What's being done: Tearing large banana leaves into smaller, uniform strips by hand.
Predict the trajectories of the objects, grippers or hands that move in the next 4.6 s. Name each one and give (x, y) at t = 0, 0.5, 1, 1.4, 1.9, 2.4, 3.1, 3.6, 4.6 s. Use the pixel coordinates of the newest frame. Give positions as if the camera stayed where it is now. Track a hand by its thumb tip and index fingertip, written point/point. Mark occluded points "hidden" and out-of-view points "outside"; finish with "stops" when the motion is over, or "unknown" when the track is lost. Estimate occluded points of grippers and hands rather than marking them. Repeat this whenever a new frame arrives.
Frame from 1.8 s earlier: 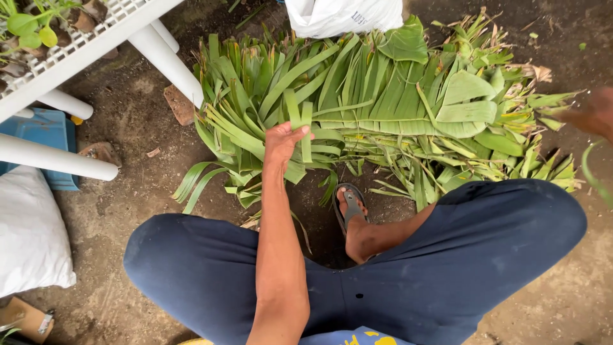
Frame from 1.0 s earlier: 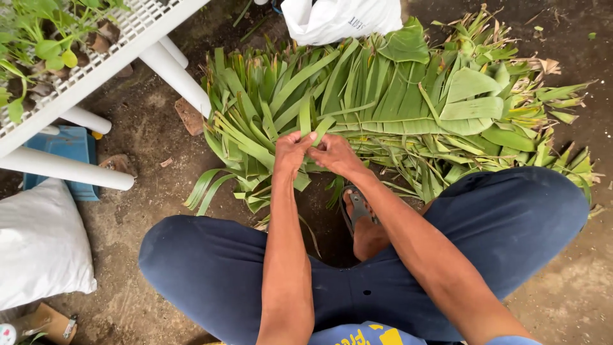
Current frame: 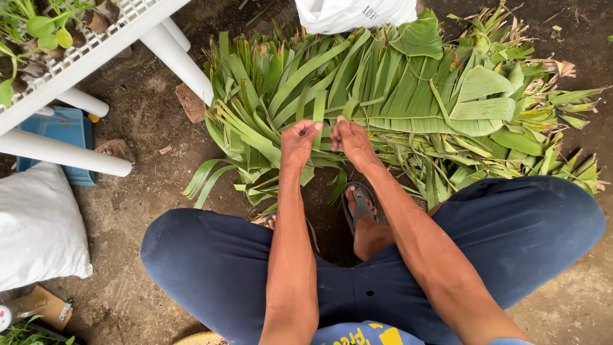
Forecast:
banana leaf section: (317, 110) (303, 108) (323, 115) (299, 118) (301, 115) (300, 115) (295, 121) (301, 118) (304, 109)
bunch of banana leaf strips: (349, 110) (331, 120) (344, 104) (337, 105) (340, 110) (341, 105) (341, 113) (342, 113) (353, 113)
left hand: (324, 124)/(322, 126) (307, 119)/(310, 121) (326, 125)/(322, 124) (294, 125)/(300, 128) (298, 130)/(301, 132) (306, 128)/(316, 125) (302, 137)/(312, 133) (302, 140)/(312, 140) (305, 134)/(317, 133)
right hand: (341, 120)/(335, 134) (328, 141)/(326, 142) (334, 125)/(323, 126) (318, 122)/(323, 122) (322, 117)/(331, 121) (321, 117)/(330, 120) (323, 123)/(331, 125) (321, 126)/(330, 130) (342, 121)/(340, 116)

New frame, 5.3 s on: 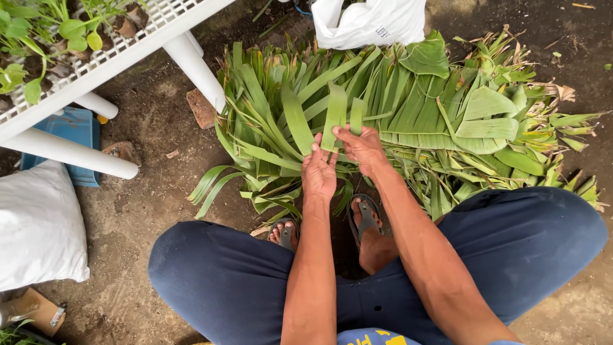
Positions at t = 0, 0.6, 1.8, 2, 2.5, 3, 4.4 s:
bunch of banana leaf strips: (351, 115) (350, 113) (350, 110) (390, 84) (431, 106) (349, 114) (363, 115)
left hand: (315, 145)/(320, 138) (326, 146)/(319, 138) (328, 146)/(324, 138) (318, 150)/(315, 144) (323, 147)/(320, 142) (309, 147)/(323, 145) (313, 149)/(329, 152)
right hand: (335, 133)/(342, 137) (338, 138)/(343, 141) (341, 125)/(347, 126) (415, 72)/(414, 78) (391, 104)/(392, 112) (328, 130)/(338, 134) (350, 116)/(342, 124)

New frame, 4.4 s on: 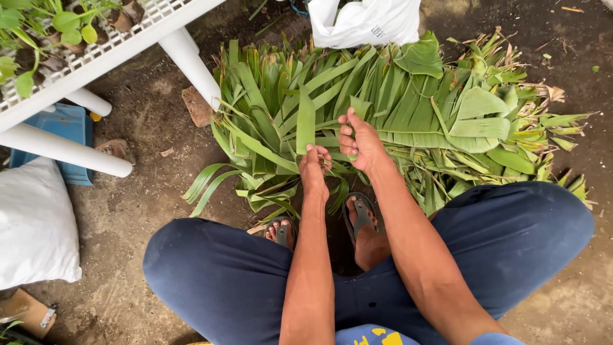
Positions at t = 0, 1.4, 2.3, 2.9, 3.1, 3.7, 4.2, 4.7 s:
banana leaf section: (306, 123) (271, 149) (280, 148) (290, 151) (290, 153) (291, 151) (276, 147) (294, 137)
bunch of banana leaf strips: (358, 112) (339, 111) (535, 71) (363, 113) (357, 120) (368, 111) (385, 106) (361, 108)
left hand: (309, 146)/(325, 150) (320, 143)/(317, 139) (289, 155)/(291, 155) (308, 143)/(317, 140) (307, 146)/(316, 144) (313, 144)/(318, 156) (297, 149)/(304, 162) (319, 145)/(323, 150)
right hand: (346, 112)/(338, 121) (330, 136)/(334, 138) (497, 61)/(492, 64) (333, 126)/(345, 130) (334, 127)/(342, 133) (342, 119)/(337, 124) (366, 102)/(366, 107) (343, 124)/(340, 123)

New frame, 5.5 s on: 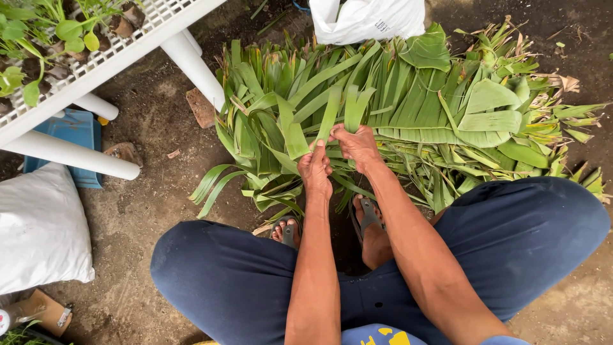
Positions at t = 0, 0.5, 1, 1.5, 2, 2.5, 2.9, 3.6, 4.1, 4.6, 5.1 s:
banana leaf section: (294, 134) (293, 136) (289, 130) (288, 132) (290, 141) (282, 138) (288, 138) (289, 142) (287, 138) (291, 140) (280, 126)
bunch of banana leaf strips: (355, 108) (353, 109) (376, 81) (381, 102) (363, 109) (354, 123) (359, 119) (366, 123) (354, 124) (349, 129) (352, 124)
left hand: (323, 142)/(322, 139) (321, 142)/(322, 139) (311, 146)/(320, 150) (314, 141)/(327, 148) (318, 147)/(335, 161) (293, 153)/(310, 155) (321, 139)/(327, 147) (314, 146)/(325, 152) (308, 147)/(320, 140) (318, 143)/(325, 145) (291, 151)/(290, 149)
right hand: (331, 133)/(331, 131) (331, 137)/(331, 136) (381, 94)/(379, 94) (338, 116)/(343, 124) (341, 109)/(347, 116) (342, 117)/(332, 118) (355, 111)/(339, 111) (359, 110)/(347, 121) (329, 136)/(329, 155) (324, 142)/(327, 152) (333, 144)/(336, 155)

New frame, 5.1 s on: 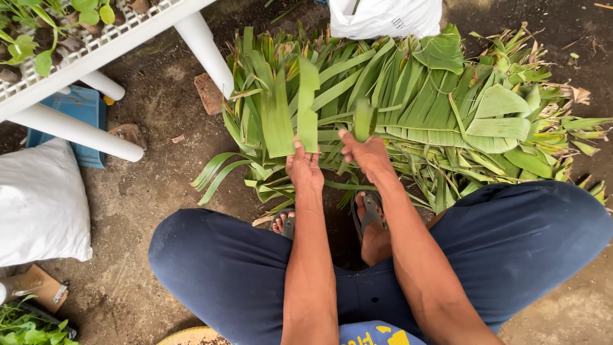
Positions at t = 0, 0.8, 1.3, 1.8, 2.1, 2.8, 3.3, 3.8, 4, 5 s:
banana leaf section: (289, 117) (303, 114) (302, 114) (308, 112) (304, 111) (280, 125) (289, 127) (287, 133) (287, 136) (299, 136)
bunch of banana leaf strips: (363, 119) (377, 101) (370, 103) (372, 104) (398, 90) (486, 120) (371, 110) (388, 109) (416, 105) (361, 118)
left hand: (299, 143)/(297, 141) (331, 136)/(323, 128) (331, 138)/(321, 129) (335, 135)/(327, 125) (329, 138)/(322, 128) (304, 137)/(298, 131) (317, 144)/(319, 145) (315, 144)/(324, 148) (311, 139)/(319, 149) (327, 148)/(329, 159)
right hand: (343, 138)/(345, 149) (349, 131)/(352, 133) (345, 134)/(348, 131) (345, 129)/(348, 130) (378, 98)/(383, 99) (473, 95)/(456, 101) (338, 128)/(344, 130) (367, 114)/(374, 117) (385, 102)/(394, 108) (338, 135)/(340, 141)

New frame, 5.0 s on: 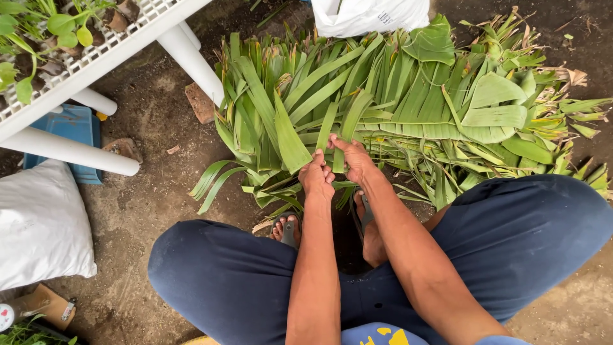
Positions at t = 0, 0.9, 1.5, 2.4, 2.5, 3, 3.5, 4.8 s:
banana leaf section: (291, 139) (295, 132) (297, 119) (312, 119) (312, 120) (316, 110) (315, 114) (320, 117)
bunch of banana leaf strips: (352, 117) (350, 112) (380, 92) (343, 96) (343, 95) (351, 94) (346, 95) (348, 98)
left hand: (320, 149)/(324, 160) (318, 146)/(329, 157) (316, 141)/(329, 141) (312, 141)/(310, 137) (313, 140)/(307, 133) (309, 142)/(304, 135) (309, 144)/(305, 138) (309, 138)/(308, 135)
right hand: (330, 136)/(333, 141) (332, 122)/(335, 126) (362, 100)/(358, 101) (323, 132)/(330, 133) (322, 132)/(328, 134) (329, 122)/(332, 123) (324, 130)/(328, 131) (326, 137)/(337, 133)

